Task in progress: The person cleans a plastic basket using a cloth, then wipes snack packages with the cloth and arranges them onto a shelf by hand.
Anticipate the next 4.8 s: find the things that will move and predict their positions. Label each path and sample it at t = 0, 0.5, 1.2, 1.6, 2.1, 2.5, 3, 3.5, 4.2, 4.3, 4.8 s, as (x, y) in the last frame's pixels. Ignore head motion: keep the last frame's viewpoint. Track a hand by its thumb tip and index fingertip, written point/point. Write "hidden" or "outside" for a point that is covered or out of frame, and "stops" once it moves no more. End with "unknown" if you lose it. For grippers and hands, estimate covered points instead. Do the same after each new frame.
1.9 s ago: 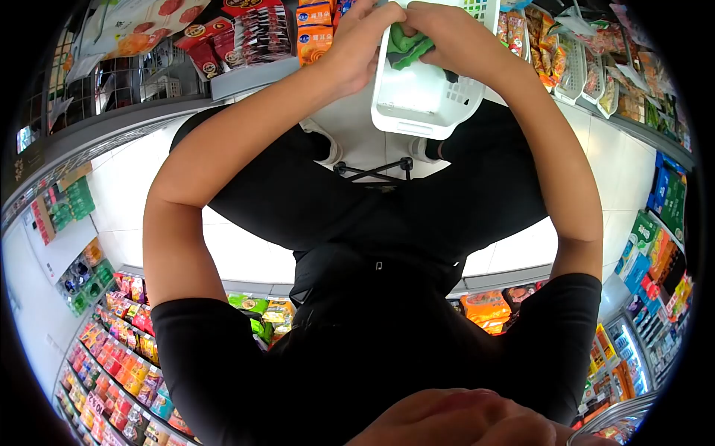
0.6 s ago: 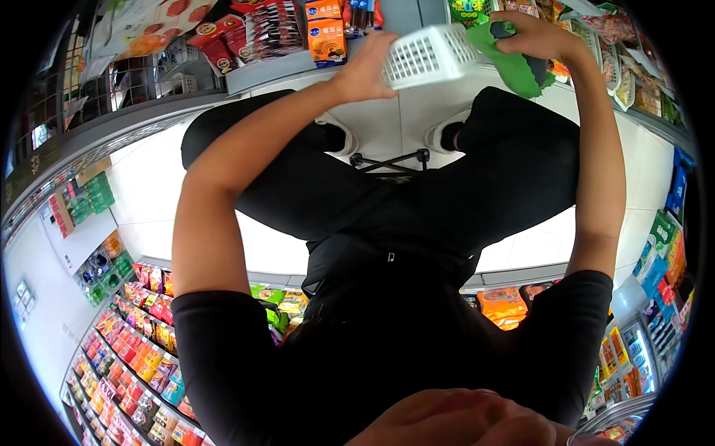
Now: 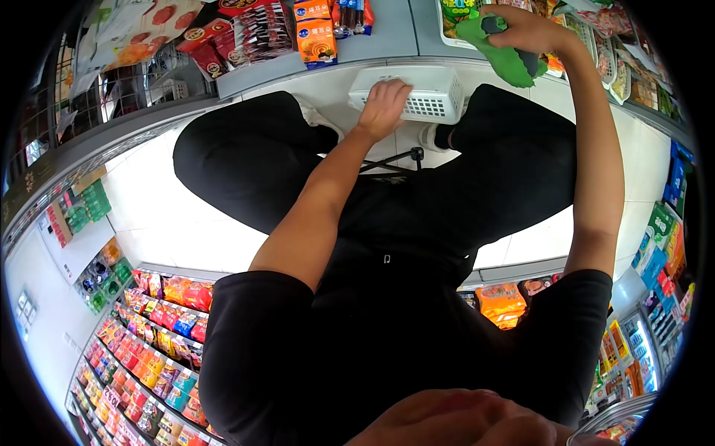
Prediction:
white perforated plastic basket: (409, 94) (397, 90) (398, 83) (405, 68) (404, 63) (400, 66) (427, 65) (416, 42) (413, 33) stops
green and gray cleaning cloth: (500, 50) (499, 47) (506, 40) (506, 41) (521, 32) (506, 50) (400, 33) (409, 84) (416, 60) (415, 62) (434, 80)
left hand: (402, 118)/(411, 87) (394, 107)/(406, 82) (374, 97)/(386, 56) (366, 78)/(382, 37) (355, 60)/(372, 27) (369, 61)/(378, 38) (376, 47)/(379, 24) (371, 26)/(373, 7) (381, 23)/outside (386, 27)/outside (390, 34)/outside
right hand: (492, 48)/(476, 29) (492, 44)/(477, 21) (490, 27)/(483, 2) (491, 15)/outside outside (481, 16)/(491, 1) (415, 42)/(411, 32) (420, 82)/(403, 74) (439, 56)/(435, 52) (437, 61)/(433, 54) (420, 77)/(417, 68)

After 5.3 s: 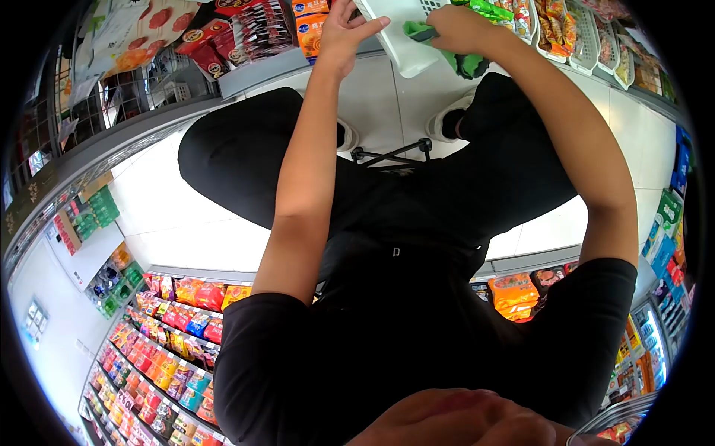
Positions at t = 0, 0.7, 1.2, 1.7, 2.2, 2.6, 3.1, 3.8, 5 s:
white perforated plastic basket: (400, 20) (409, 23) (423, 95) (418, 104) (432, 89) (395, 45) (408, 5) (407, 7) outside
green and gray cleaning cloth: (445, 47) (509, 58) (537, 55) (531, 49) (526, 45) (525, 43) (526, 35) (517, 30) (515, 28)
left hand: (385, 24)/outside (408, 66)/(378, 21) (404, 118)/(413, 88) (407, 117)/(423, 105) (412, 110)/(420, 73) (377, 35)/(360, 24) outside/(388, 0) (403, 48)/(393, 44) outside
right hand: (437, 45)/(440, 34) (498, 60)/(505, 51) (522, 50)/(530, 45) (519, 37)/(515, 23) (515, 34)/(513, 19) (514, 29)/(506, 7) (523, 25)/(513, 3) (509, 15)/outside (508, 17)/outside

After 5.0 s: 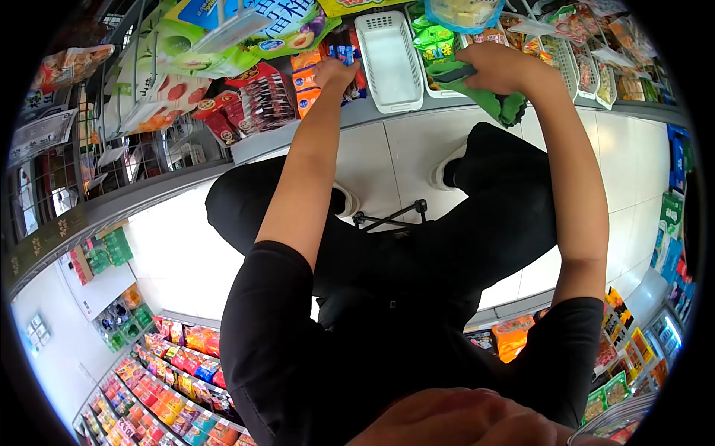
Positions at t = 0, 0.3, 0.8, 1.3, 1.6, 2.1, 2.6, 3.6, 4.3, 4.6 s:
green and gray cleaning cloth: (480, 91) (479, 91) (480, 90) (483, 89) (482, 92) (485, 93) (484, 92) (477, 92) (412, 91) (445, 114)
bunch of dark snack sticks with blue labels: (343, 55) (344, 53) (344, 53) (354, 51) (395, 52) (393, 57) (384, 57) (384, 58) stops
left hand: (360, 66)/(328, 64) (355, 67)/(333, 70) (351, 68)/(328, 67) (361, 58)/(351, 55) (403, 58)/(396, 56) (398, 65)/(391, 63) (395, 84)/(389, 65) (400, 83)/(401, 79) (407, 90)/(387, 79) (353, 94)/(362, 94)
right hand: (473, 83)/(461, 61) (474, 83)/(469, 66) (476, 81)/(468, 62) (480, 82)/(485, 78) (478, 81)/(472, 63) (478, 80)/(468, 58) (472, 80)/(460, 54) (462, 80)/(457, 54) (418, 75)/(405, 72) (433, 107)/(438, 93)

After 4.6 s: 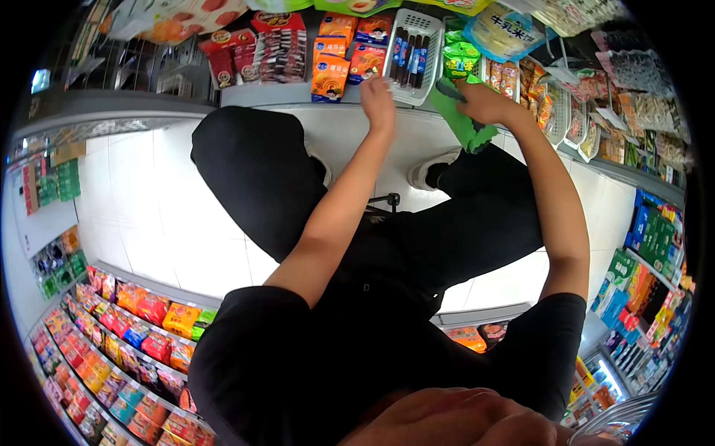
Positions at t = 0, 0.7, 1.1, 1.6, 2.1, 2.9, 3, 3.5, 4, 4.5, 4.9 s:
green and gray cleaning cloth: (460, 116) (453, 136) (394, 172) (429, 181) (408, 184) (425, 101) (422, 97) (378, 98) (398, 106) (388, 107) (418, 103)
left hand: (381, 71)/(386, 74) (364, 75)/(366, 70) (354, 55)/(358, 40) (327, 79)/(334, 52) (328, 80)/(332, 58) (383, 66)/(377, 65) (385, 70)/(379, 70) (386, 71)/(379, 71) (391, 73)/(382, 72) stops
right hand: (454, 106)/(458, 97) (442, 126)/(441, 118) (416, 171)/(406, 162) (410, 193)/(403, 181) (414, 192)/(403, 178) (436, 112)/(434, 100) (428, 106)/(429, 94) (385, 110)/(384, 93) (402, 119)/(403, 102) (394, 121)/(393, 102) (416, 115)/(423, 98)

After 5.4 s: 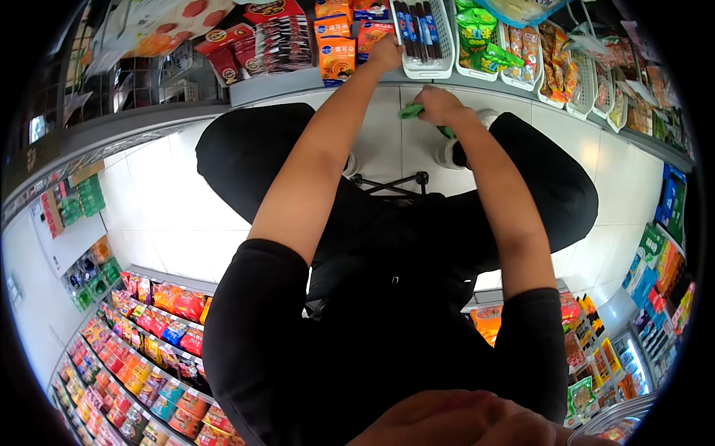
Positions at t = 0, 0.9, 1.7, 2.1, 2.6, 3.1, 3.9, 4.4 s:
green and gray cleaning cloth: (418, 113) (477, 69) (464, 85) (482, 84) (480, 50) (467, 37) (466, 48) (469, 40)
small stack of orange and blue snack packets: (337, 61) (339, 63) (335, 60) (336, 61) (384, 70) (399, 43) (394, 48) (392, 40)
left hand: (405, 48)/(395, 48) (332, 65)/(339, 32) (327, 70)/(335, 44) (328, 70)/(334, 45) (372, 69)/(366, 38) outside/(395, 7) (361, 1)/(394, 12) outside
right hand: (422, 114)/(421, 106) (485, 69)/(465, 50) (465, 77)/(445, 56) (482, 75)/(466, 54) (477, 43)/(469, 21) (457, 14)/(446, 12) (460, 24)/(447, 18) (461, 14)/(453, 20)

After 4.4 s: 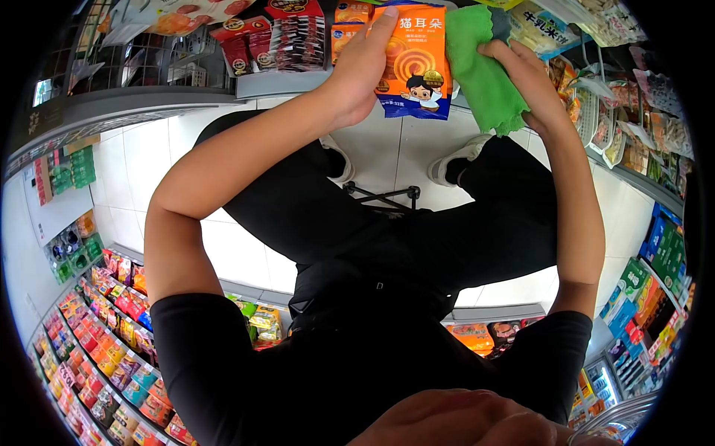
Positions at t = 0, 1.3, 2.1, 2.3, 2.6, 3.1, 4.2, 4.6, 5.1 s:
green and gray cleaning cloth: (485, 72) (486, 108) (498, 72) (499, 58) (468, 66) (454, 70) (474, 53) (465, 58) (444, 74)
small stack of orange and blue snack packets: (412, 61) (411, 74) (418, 58) (430, 70) (424, 74) (420, 76) (445, 89) (440, 89) (433, 80)
left hand: (393, 5)/(427, 19) (396, 16)/(428, 36) (411, 16)/(422, 27) (446, 60)/(428, 53) (436, 61)/(427, 51) (438, 85)/(428, 56) (438, 52)/(447, 67) (423, 34)/(448, 55) (409, 26)/(436, 45)
right hand: (483, 47)/(473, 50) (458, 87)/(460, 75) (489, 50)/(490, 38) (495, 52)/(497, 19) (476, 80)/(468, 42) (462, 75)/(453, 39) (474, 66)/(469, 36) (471, 78)/(464, 45) (451, 88)/(436, 56)

